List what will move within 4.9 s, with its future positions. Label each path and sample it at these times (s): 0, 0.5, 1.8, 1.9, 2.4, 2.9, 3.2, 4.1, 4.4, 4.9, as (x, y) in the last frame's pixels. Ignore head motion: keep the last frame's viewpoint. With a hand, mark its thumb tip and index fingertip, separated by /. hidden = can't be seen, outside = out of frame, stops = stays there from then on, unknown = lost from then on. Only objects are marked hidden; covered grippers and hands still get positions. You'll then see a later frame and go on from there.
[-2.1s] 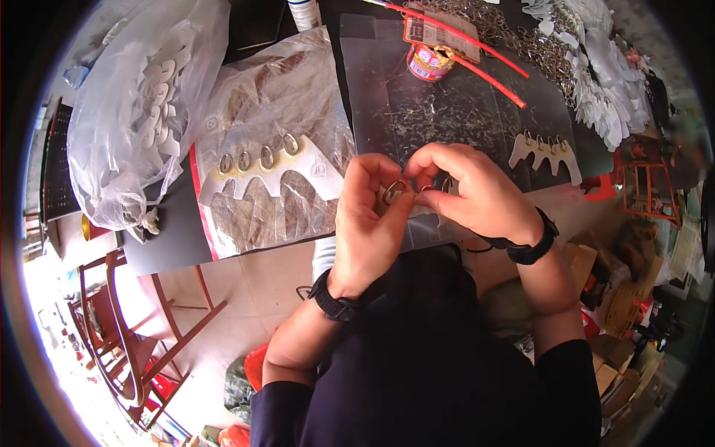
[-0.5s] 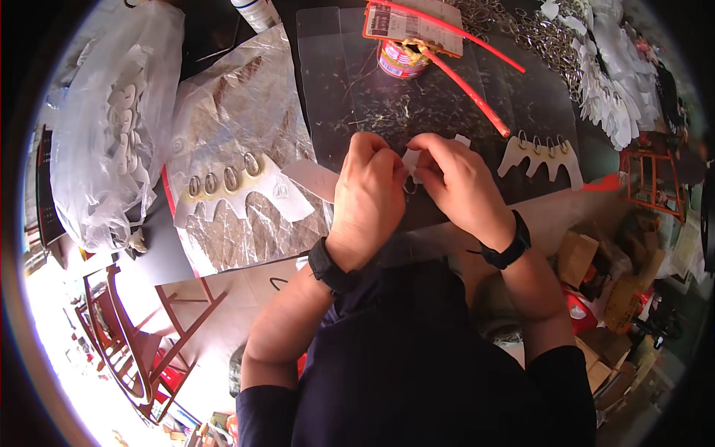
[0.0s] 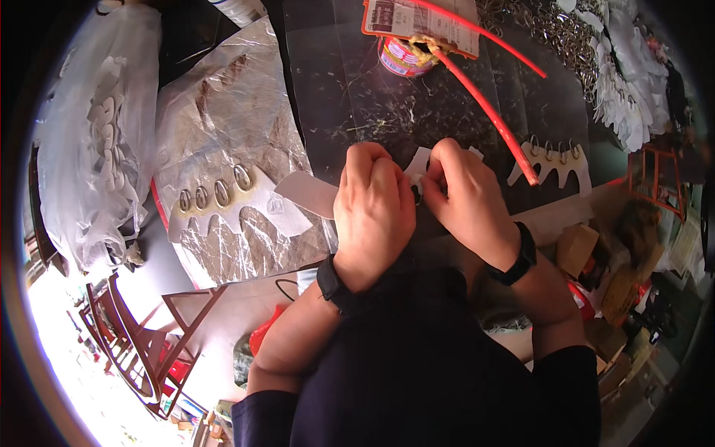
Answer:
white scalloped shoe upper piece with metal rings: (413, 172) (413, 173) (413, 174) (413, 174) (411, 174) (412, 172) (412, 173) (415, 169) (416, 167) (409, 225)
left hand: (398, 179)/(394, 176) (398, 179)/(390, 176) (398, 175)/(396, 162) (397, 175)/(396, 161) (399, 175)/(393, 160) (398, 174)/(395, 158) (397, 172)/(395, 156) (396, 171)/(394, 157) (396, 165)/(396, 152) (404, 232)/(388, 176)
right hand: (430, 179)/(438, 168) (433, 180)/(441, 169) (430, 176)/(421, 174) (430, 176)/(421, 173) (431, 175)/(425, 166) (433, 175)/(427, 169) (428, 177)/(419, 173) (454, 165)/(460, 133) (442, 178)/(456, 121) (455, 228)/(435, 151)

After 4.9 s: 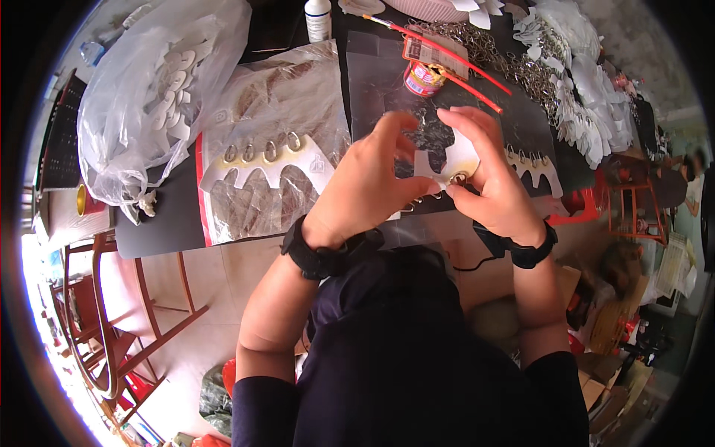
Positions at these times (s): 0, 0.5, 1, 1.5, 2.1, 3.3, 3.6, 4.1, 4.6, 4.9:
white scalloped shoe upper piece with metal rings: (427, 173) (404, 184) (395, 183) (391, 191) (396, 191) (395, 167) (397, 170) (405, 165) (380, 142) (392, 139)
left hand: (423, 180)/(415, 135) (390, 166)/(377, 152) (368, 164)/(371, 155) (360, 161)/(354, 151) (373, 176)/(369, 174) (390, 190)/(389, 184) (383, 181)/(392, 181) (394, 166)/(406, 177) (398, 183)/(389, 175) (401, 185)/(392, 174)
right hand: (458, 184)/(446, 114) (417, 182)/(415, 139) (415, 172)/(401, 145) (409, 188)/(399, 168) (401, 175)/(396, 164) (402, 181)/(406, 178) (409, 190)/(405, 183) (415, 188)/(412, 178) (412, 177)/(417, 170) (407, 177)/(409, 170)

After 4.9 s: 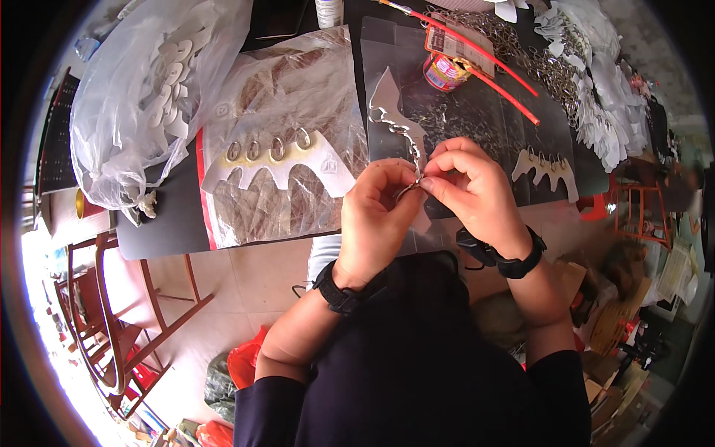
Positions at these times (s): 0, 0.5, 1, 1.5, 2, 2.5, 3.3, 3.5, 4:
white scalloped shoe upper piece with metal rings: (412, 140) (407, 139) (412, 144) (411, 140) (411, 140) (411, 139) (407, 146) (409, 144) (398, 135)
left hand: (420, 189)/(411, 177) (414, 187)/(411, 174) (407, 176)/(407, 169) (414, 177)/(414, 166) (414, 174)/(407, 168) (411, 174)/(407, 168) (403, 179)/(397, 176) (408, 178)/(400, 174) (393, 180)/(383, 171)
right hand: (426, 181)/(429, 174) (422, 180)/(427, 176) (426, 181)/(428, 173) (430, 178)/(438, 173) (427, 185)/(432, 178) (424, 177)/(429, 171) (418, 189)/(426, 180) (420, 184)/(427, 171) (408, 181)/(415, 170)

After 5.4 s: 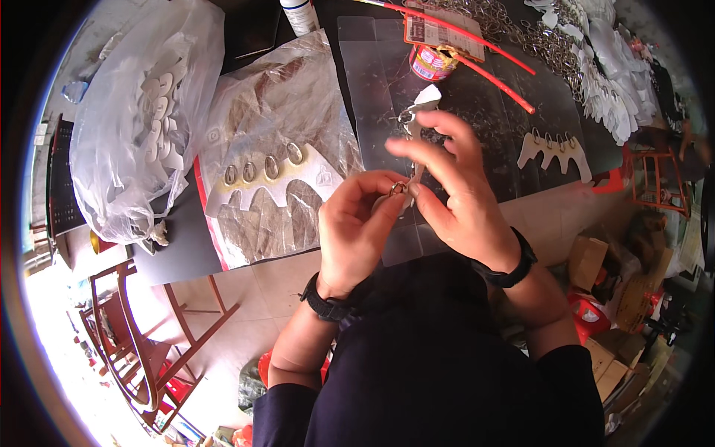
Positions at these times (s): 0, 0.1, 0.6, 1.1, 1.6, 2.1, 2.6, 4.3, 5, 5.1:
white scalloped shoe upper piece with metal rings: (416, 168) (414, 148) (410, 187) (421, 184) (422, 191) (428, 192) (428, 195) (415, 216) stops
left hand: (397, 199)/(392, 188) (397, 198)/(394, 185) (399, 186)/(385, 178) (401, 180)/(392, 174) (399, 183)/(393, 182) (397, 183)/(396, 182) (401, 186)/(398, 184) (390, 197)/(358, 187) (391, 203)/(367, 189) (392, 203)/(367, 188)
right hand: (423, 178)/(412, 153) (420, 185)/(405, 163) (423, 190)/(423, 184) (428, 180)/(433, 175) (439, 188)/(444, 182) (444, 192)/(452, 188) (442, 191)/(449, 187) (428, 203)/(434, 197) stops

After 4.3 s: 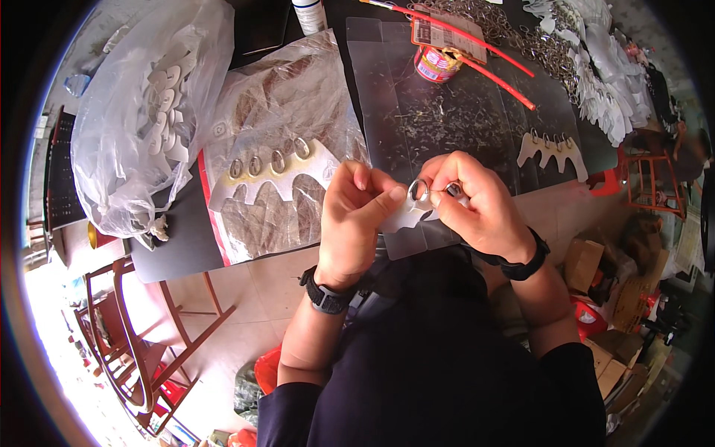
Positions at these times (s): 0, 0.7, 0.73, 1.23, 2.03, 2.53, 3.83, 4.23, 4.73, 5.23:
white scalloped shoe upper piece with metal rings: (421, 209) (423, 213) (423, 213) (426, 210) (432, 202) (423, 192) (440, 159) stops
left hand: (397, 191)/(366, 180) (398, 197)/(374, 183) (399, 197)/(374, 182) (395, 187)/(384, 181) (424, 199)/(408, 183) (413, 209)/(385, 166) (437, 165)/(434, 160) (431, 166)/(428, 167) (432, 170)/(427, 165) (428, 171)/(424, 160)
right hand: (434, 197)/(440, 190) (436, 198)/(442, 193) (436, 198)/(442, 193) (441, 191)/(440, 191) (440, 190)/(441, 185) (435, 170)/(427, 171) (452, 161)/(448, 144) (452, 161)/(458, 146) (455, 163)/(461, 151) (459, 163)/(461, 150)

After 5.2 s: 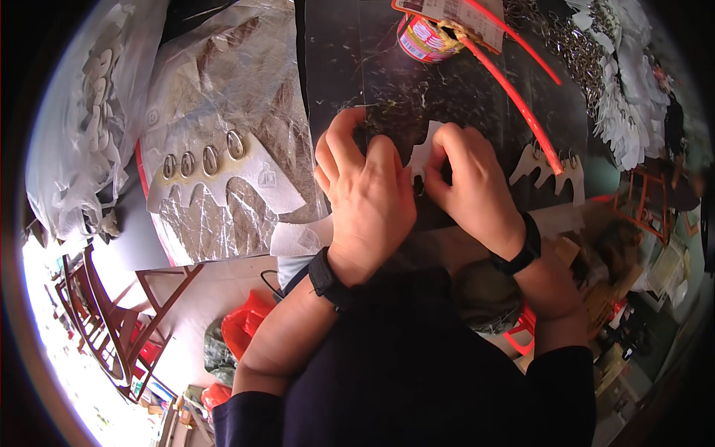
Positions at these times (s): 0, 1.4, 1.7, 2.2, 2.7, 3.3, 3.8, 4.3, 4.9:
white scalloped shoe upper piece with metal rings: (414, 165) (392, 151) (392, 146) (394, 148) (417, 151) (395, 237) (381, 249) (398, 235) (396, 243)
left hand: (396, 173)/(392, 161) (401, 166)/(407, 157) (403, 165)/(407, 156) (400, 167)/(409, 156) (401, 165)/(405, 157) (411, 219)/(411, 207) (399, 192)/(412, 196) (407, 191)/(406, 203) (384, 197)/(402, 195)
right hand: (436, 167)/(440, 157) (435, 162)/(430, 158) (435, 165)/(432, 161) (435, 160)/(433, 156) (430, 160)/(450, 124) (449, 199)/(445, 141) (451, 208)/(440, 133) (421, 221)/(435, 149) (409, 228)/(409, 160)

